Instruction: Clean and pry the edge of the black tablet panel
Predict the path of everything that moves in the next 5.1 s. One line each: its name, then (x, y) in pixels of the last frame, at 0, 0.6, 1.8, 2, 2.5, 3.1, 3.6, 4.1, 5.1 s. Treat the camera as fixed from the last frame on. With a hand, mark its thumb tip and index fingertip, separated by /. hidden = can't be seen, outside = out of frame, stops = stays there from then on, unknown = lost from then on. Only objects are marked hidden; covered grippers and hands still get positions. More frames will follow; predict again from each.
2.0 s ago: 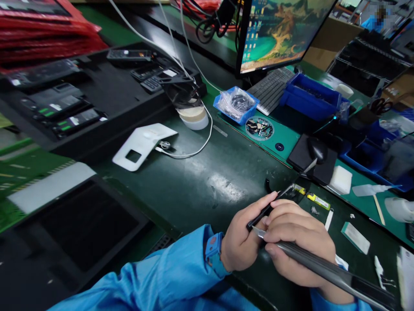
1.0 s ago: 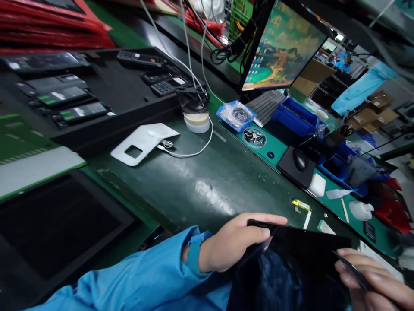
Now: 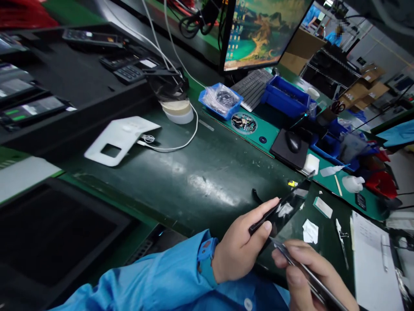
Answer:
black tablet panel: (285, 212) (280, 207) (276, 200) stops
metal utility knife: (310, 278) (305, 280) stops
left hand: (270, 222)/(277, 200) (267, 226)/(273, 199) (261, 222)/(264, 198) (262, 220)/(264, 196) (262, 220)/(265, 197) (261, 221)/(263, 197) (260, 220)/(260, 199) stops
right hand: (292, 263)/(292, 253) (279, 252)/(272, 251) (267, 247)/(261, 247) (269, 246)/(262, 247) (269, 244)/(262, 246) (270, 242)/(262, 246) (269, 241)/(263, 247) stops

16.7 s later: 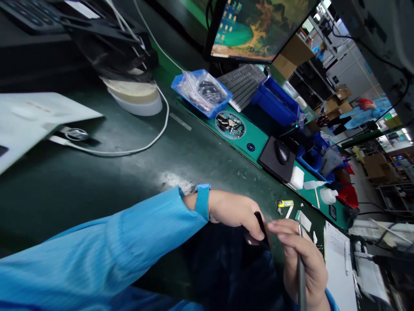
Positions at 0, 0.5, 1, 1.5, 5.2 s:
black tablet panel: (233, 268) (231, 270) (230, 271) (228, 272) (226, 254)
left hand: (265, 243)/(256, 243) (261, 243)/(254, 241) (261, 239)/(254, 239) (260, 241)/(254, 242) (255, 227)/(233, 229)
right hand: (285, 246)/(276, 240) (270, 239)/(260, 232) (278, 239)/(271, 231) (273, 230)/(265, 217) (303, 254)/(300, 246)

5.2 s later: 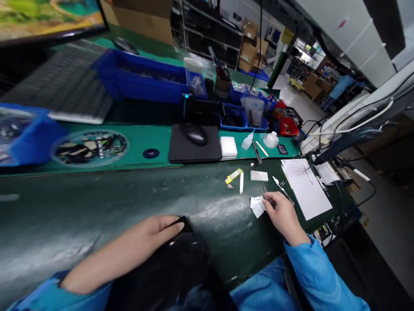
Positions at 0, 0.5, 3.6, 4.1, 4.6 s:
black tablet panel: (171, 272) (156, 300) (182, 241) (180, 245) hidden
crumpled white wipe: (257, 206) (237, 204) (226, 217) stops
left hand: (191, 224)/(179, 241) (184, 228)/(184, 240) (186, 225)/(194, 228) (185, 225)/(192, 230) unknown
right hand: (264, 200)/(262, 195) (244, 204)/(244, 203) unknown

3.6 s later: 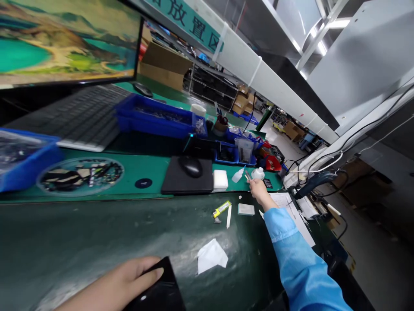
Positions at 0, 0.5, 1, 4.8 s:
black tablet panel: (157, 292) (155, 296) hidden outside
crumpled white wipe: (212, 257) (212, 257) (211, 254) (223, 271)

